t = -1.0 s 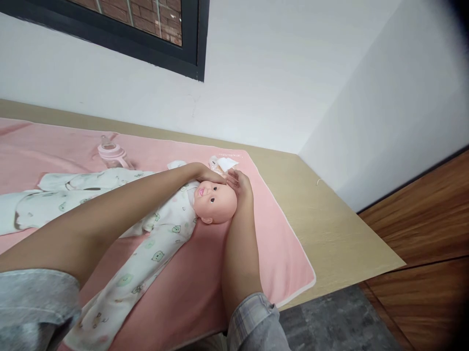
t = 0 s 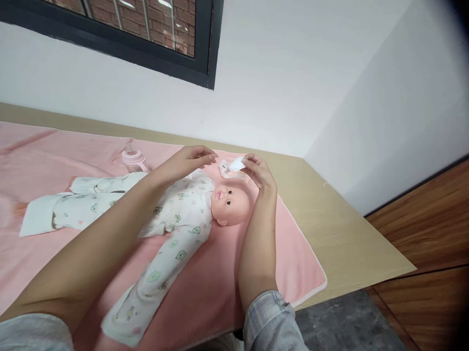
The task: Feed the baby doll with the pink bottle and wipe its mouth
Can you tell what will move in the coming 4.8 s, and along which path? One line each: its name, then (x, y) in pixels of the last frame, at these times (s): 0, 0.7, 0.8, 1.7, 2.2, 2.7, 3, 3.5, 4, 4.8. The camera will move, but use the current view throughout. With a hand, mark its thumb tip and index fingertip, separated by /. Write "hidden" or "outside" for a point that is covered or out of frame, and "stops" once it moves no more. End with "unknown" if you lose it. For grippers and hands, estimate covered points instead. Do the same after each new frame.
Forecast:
white tissue: (236, 164) (206, 173) (207, 170) (202, 188) (208, 199) (207, 197) (206, 196) (209, 193) (214, 189) (218, 185)
left hand: (219, 157)/(218, 159) (206, 177)/(211, 175) (206, 177)/(210, 175) (209, 184)/(196, 186) (211, 197)/(201, 194) (209, 195)/(202, 194) (207, 194)/(200, 192) (208, 191)/(209, 193) (211, 189)/(216, 188) (213, 187)/(220, 190)
right hand: (243, 160)/(245, 161) (214, 163)/(210, 154) (213, 160)/(211, 149) (238, 163)/(239, 155) (231, 180)/(230, 174) stops

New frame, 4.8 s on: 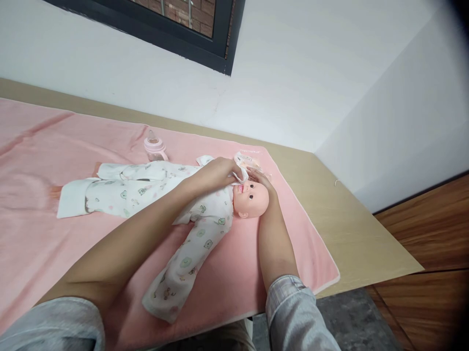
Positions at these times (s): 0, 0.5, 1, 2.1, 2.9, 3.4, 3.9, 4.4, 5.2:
white tissue: (241, 177) (245, 180) (245, 179) (240, 186) (239, 182) (238, 182) (238, 179) (242, 183) (233, 168)
left hand: (236, 179)/(242, 182) (240, 183)/(246, 187) (238, 182)/(246, 184) (236, 189)/(239, 189) (236, 185)/(239, 185) (235, 183)/(238, 183) (237, 180)/(241, 182) (239, 180)/(244, 186) (235, 167)/(239, 170)
right hand: (250, 170)/(247, 168) (249, 169)/(248, 168) (250, 169)/(247, 168) (250, 168)/(249, 167) (250, 168)/(249, 167) (249, 169)/(250, 169) (249, 169)/(248, 167) (249, 168)/(247, 167) (260, 157)/(255, 158)

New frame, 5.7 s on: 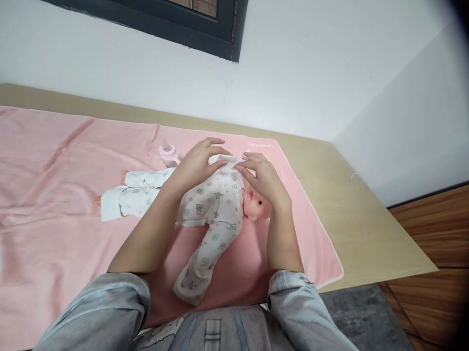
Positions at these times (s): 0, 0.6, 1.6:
white tissue: (232, 161) (265, 151) (262, 160)
left hand: (227, 160)/(231, 157) (169, 148)/(156, 129) (175, 165)/(171, 153)
right hand: (238, 168)/(231, 172) (267, 157)/(267, 149) (274, 175)/(287, 167)

